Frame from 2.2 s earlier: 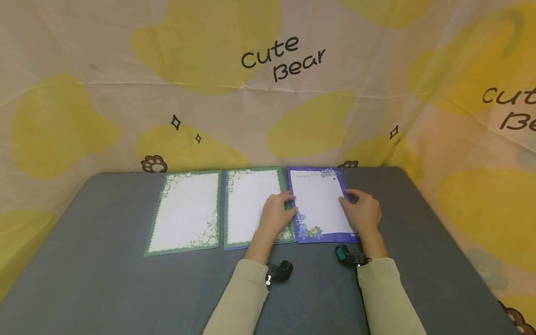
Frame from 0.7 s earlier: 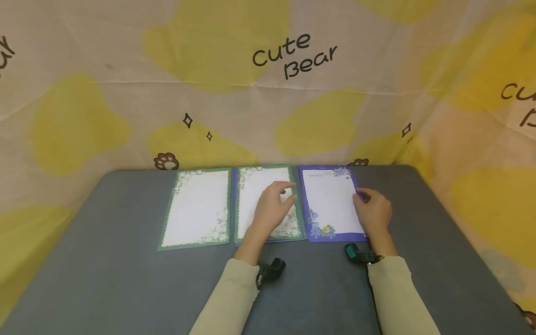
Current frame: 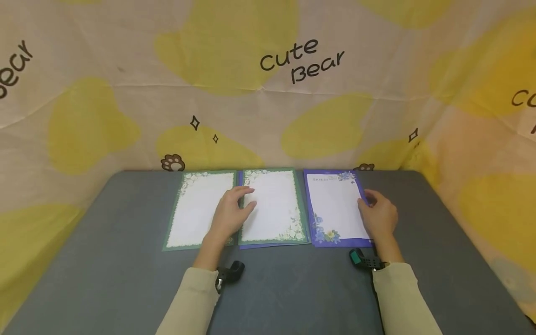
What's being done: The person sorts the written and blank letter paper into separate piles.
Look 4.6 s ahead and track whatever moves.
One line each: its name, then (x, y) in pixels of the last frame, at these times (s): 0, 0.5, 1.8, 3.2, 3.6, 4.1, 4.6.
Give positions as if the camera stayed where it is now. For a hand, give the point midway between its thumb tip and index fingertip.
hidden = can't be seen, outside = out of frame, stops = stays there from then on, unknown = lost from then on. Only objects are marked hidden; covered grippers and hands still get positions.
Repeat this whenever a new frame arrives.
green-bordered letter paper: (272, 207) (272, 207) (275, 211) (280, 208) (282, 204) (280, 201) (280, 196)
left hand: (252, 197) (251, 202) (257, 210) (260, 203) (252, 190) stops
right hand: (361, 195) (356, 189) (287, 218) (299, 190) (301, 185) stops

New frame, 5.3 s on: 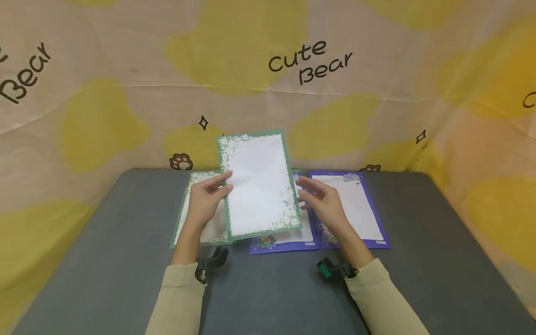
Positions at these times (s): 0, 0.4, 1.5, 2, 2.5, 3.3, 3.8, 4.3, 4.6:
green-bordered letter paper: (259, 184) (246, 187) (206, 202) (209, 202) (211, 205) stops
left hand: (228, 179) (217, 180) (173, 190) (178, 194) (180, 197) (184, 194) (219, 189) (256, 204) (265, 210)
right hand: (295, 185) (268, 178) (225, 194) (227, 198) (228, 201) (219, 202) (244, 211) (285, 205) (291, 208)

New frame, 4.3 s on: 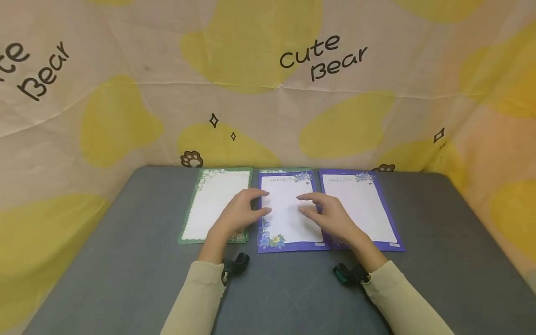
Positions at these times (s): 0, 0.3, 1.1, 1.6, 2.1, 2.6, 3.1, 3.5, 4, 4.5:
purple-bordered floral letter paper: (289, 210) (289, 210) (288, 211) (293, 210) (295, 200) (295, 196) (305, 196) (329, 190) (358, 189) (361, 200)
left hand: (266, 202) (274, 209) (273, 207) (273, 202) (267, 190) (267, 191) (276, 188) (295, 178) (323, 179) (327, 192)
right hand: (295, 204) (301, 207) (304, 206) (313, 190) (316, 186) (317, 188) (328, 182) (351, 171) (380, 168) (380, 183)

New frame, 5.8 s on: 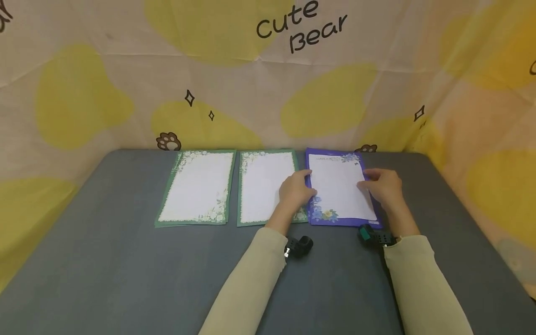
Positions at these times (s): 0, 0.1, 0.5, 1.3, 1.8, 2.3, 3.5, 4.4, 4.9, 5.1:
green-bordered letter paper: (268, 186) (268, 186) (268, 186) (268, 186) (268, 186) (268, 187) (269, 183) (267, 186) (257, 174) (247, 170)
left hand: (310, 180) (309, 179) (298, 170) (255, 190) (255, 190) (254, 187) (250, 172) (244, 168) (232, 162) (222, 159)
right hand: (361, 178) (361, 179) (347, 170) (286, 168) (281, 187) (281, 190) (291, 166) (289, 169) (283, 164) (274, 161)

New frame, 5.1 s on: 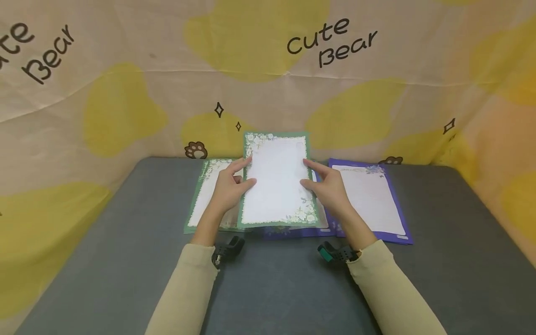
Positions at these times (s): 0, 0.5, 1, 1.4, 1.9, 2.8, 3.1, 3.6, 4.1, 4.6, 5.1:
green-bordered letter paper: (277, 180) (244, 177) (228, 188) (227, 194) (226, 197) (221, 194) stops
purple-bordered floral letter paper: (297, 231) (297, 231) (297, 231) (297, 231) (297, 231) (297, 231) (297, 231) (297, 231) (298, 200) (298, 198) (314, 192)
left hand: (249, 168) (220, 168) (206, 175) (204, 182) (201, 184) (261, 185) (280, 196) (278, 200) (277, 198) (277, 194) (278, 183)
right hand: (300, 170) (268, 168) (249, 176) (247, 182) (243, 182) (286, 192) (305, 189) (303, 199) (303, 199) (316, 182) (321, 174)

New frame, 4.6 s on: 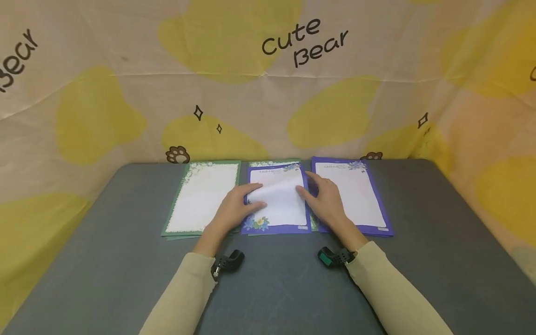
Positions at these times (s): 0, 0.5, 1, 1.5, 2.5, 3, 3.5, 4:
purple-bordered floral letter paper: (276, 197) (290, 191) (306, 188) (329, 180) (349, 193) stops
left hand: (261, 195) (260, 184) (270, 180) (298, 173) (319, 186) (321, 182) (322, 179) (267, 188)
right hand: (298, 181) (303, 173) (322, 163) (348, 165) (368, 180) (371, 180) (367, 182) (332, 173)

